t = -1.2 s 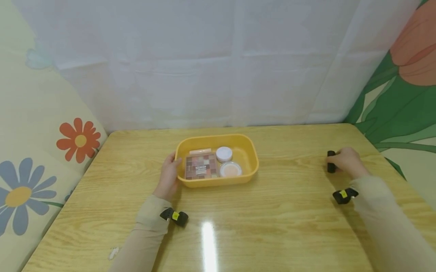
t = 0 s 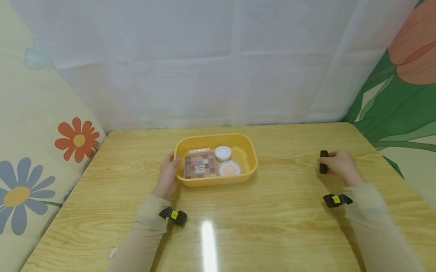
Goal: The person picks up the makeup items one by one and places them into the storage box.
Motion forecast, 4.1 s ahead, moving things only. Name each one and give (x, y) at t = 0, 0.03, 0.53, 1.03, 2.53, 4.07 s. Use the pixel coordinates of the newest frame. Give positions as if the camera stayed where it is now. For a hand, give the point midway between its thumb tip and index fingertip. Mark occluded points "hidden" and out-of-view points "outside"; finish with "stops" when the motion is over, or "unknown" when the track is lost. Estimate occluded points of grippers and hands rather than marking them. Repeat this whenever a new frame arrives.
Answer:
black cosmetic tube: (324, 162) (324, 162) (321, 162) hidden (295, 159) (275, 158)

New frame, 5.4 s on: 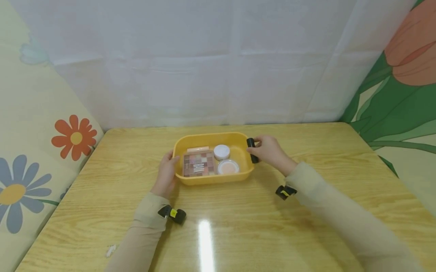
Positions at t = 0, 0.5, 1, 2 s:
black cosmetic tube: (253, 150) (248, 151) (244, 150) hidden
right hand: (253, 145) (247, 148) (244, 149) unknown

